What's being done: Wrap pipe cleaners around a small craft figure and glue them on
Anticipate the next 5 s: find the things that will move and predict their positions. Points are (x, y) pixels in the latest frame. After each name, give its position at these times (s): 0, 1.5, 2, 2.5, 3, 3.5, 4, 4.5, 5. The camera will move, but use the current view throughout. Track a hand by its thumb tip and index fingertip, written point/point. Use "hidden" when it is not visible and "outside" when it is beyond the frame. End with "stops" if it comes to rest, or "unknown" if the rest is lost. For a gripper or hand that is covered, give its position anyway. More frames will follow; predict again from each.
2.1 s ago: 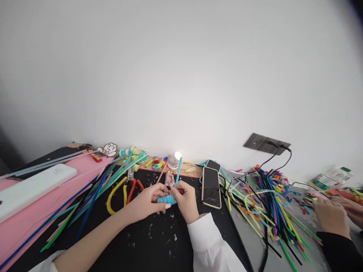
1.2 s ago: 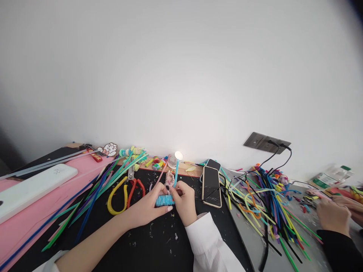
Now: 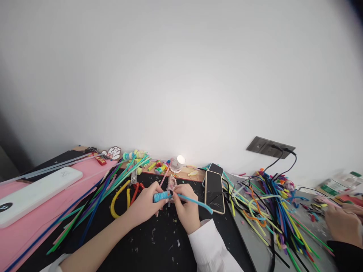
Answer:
craft figure wrapped in blue pipe cleaner: (162, 196) (152, 181) (154, 182) stops
pink hot glue gun: (172, 184) (182, 183) stops
left hand: (168, 198)/(161, 197) (155, 182)/(151, 181) (156, 184)/(152, 182) (157, 185)/(153, 183) stops
right hand: (175, 191)/(173, 199) (178, 190)/(175, 182) (175, 192)/(173, 187) (177, 191)/(174, 186) (178, 190)/(175, 184) (178, 190)/(175, 186) (177, 190)/(174, 186) (177, 191)/(174, 188) (177, 190)/(175, 184)

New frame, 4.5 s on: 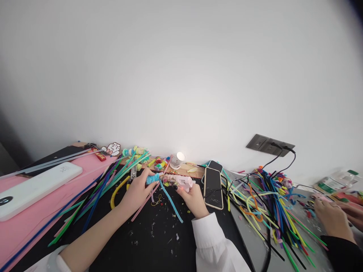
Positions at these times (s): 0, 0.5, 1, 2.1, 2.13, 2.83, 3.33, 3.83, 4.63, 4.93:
craft figure wrapped in blue pipe cleaner: (154, 178) (154, 179) (154, 179) (156, 179) (156, 179) (147, 173) (157, 182) (165, 195) (171, 200) (171, 199)
pink hot glue gun: (180, 181) (181, 181) (182, 180) (183, 180) (183, 180) (174, 186) (173, 183) stops
left hand: (156, 181)/(152, 179) (156, 181)/(154, 179) (156, 180)/(154, 179) (153, 181)/(156, 181) (153, 181)/(155, 181) (152, 175)/(146, 173) (160, 184)/(156, 183) (166, 197)/(163, 199) (171, 199)/(169, 200) (171, 203)/(168, 198)
right hand: (176, 187)/(174, 184) (176, 186)/(174, 181) (178, 185)/(175, 180) (179, 185)/(176, 178) (180, 185)/(176, 178) (180, 195)/(180, 179) (174, 189)/(173, 196) (180, 182)/(179, 194) (183, 180)/(184, 192) (182, 181)/(184, 192)

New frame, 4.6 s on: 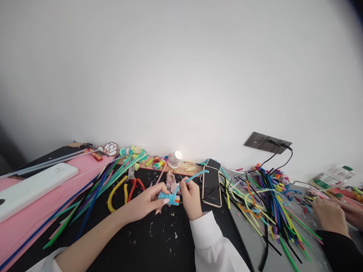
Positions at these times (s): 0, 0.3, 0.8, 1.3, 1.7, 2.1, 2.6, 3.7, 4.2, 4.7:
craft figure wrapped in blue pipe cleaner: (170, 199) (169, 198) (169, 195) (168, 196) (168, 196) (168, 197) (167, 196) (167, 196) (164, 194) (163, 194)
right hand: (181, 179)/(182, 190) (180, 179)/(182, 190) (178, 180)/(179, 192) (178, 180)/(179, 191) (177, 180)/(178, 191) (176, 181)/(177, 192) (176, 180)/(177, 192) (175, 181)/(176, 192) (173, 183)/(174, 195) (173, 185)/(174, 195)

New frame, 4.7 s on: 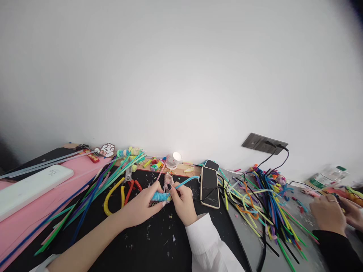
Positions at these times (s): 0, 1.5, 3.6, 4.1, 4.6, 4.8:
craft figure wrapped in blue pipe cleaner: (161, 196) (156, 190) hidden (150, 183) stops
pink hot glue gun: (168, 182) (168, 182) (172, 185) (177, 183) stops
left hand: (164, 202)/(159, 199) (160, 193)/(155, 193) unknown
right hand: (171, 186)/(171, 197) (168, 191)/(166, 200) (179, 193)/(177, 185) (173, 188)/(171, 182) (173, 189)/(172, 190) (172, 189)/(172, 188)

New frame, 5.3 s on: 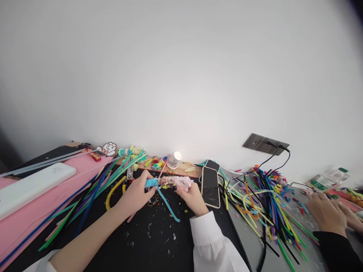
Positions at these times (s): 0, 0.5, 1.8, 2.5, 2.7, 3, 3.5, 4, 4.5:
craft figure wrapped in blue pipe cleaner: (152, 183) (153, 182) (149, 179) (158, 189) (159, 190) (161, 192) (165, 196) (165, 198) (162, 199)
pink hot glue gun: (179, 182) (179, 182) (173, 186) (170, 183) stops
left hand: (153, 186)/(151, 183) (154, 186)/(151, 183) (154, 180)/(150, 181) (159, 194)/(156, 189) (161, 197)/(158, 191) (163, 190)/(160, 194) (164, 190)/(159, 198) (164, 192)/(160, 200) (167, 203)/(162, 201)
right hand: (174, 187)/(173, 186) (175, 187)/(174, 187) (180, 195)/(177, 181) (171, 187)/(174, 197) (173, 183)/(175, 193) (176, 181)/(177, 193) (175, 181)/(177, 194) stops

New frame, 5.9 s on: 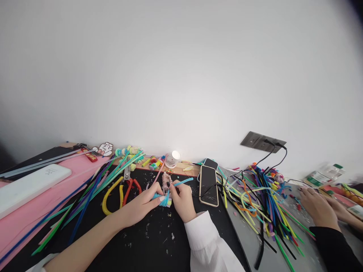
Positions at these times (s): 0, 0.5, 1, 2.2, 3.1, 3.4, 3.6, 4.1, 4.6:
craft figure wrapped in blue pipe cleaner: (162, 199) (159, 200) (158, 199) (163, 198) (159, 195) (156, 192) (154, 187) (148, 178) (149, 179)
pink hot glue gun: (166, 181) (166, 181) (166, 181) (166, 181) (166, 181) (166, 181) (166, 181) (168, 186) (181, 178)
left hand: (164, 197)/(160, 200) (163, 206)/(158, 200) (160, 205)/(157, 200) (163, 194)/(163, 193) (163, 197)/(161, 194) (161, 192)/(158, 189) (157, 187)/(154, 184) (151, 179)/(146, 176) (152, 181)/(149, 178)
right hand: (170, 184)/(170, 194) (169, 185)/(168, 194) (170, 185)/(169, 194) (172, 184)/(172, 194) (172, 183)/(170, 193) (171, 189)/(169, 199) (166, 193)/(165, 204) (177, 196)/(175, 183) (175, 183)/(174, 175)

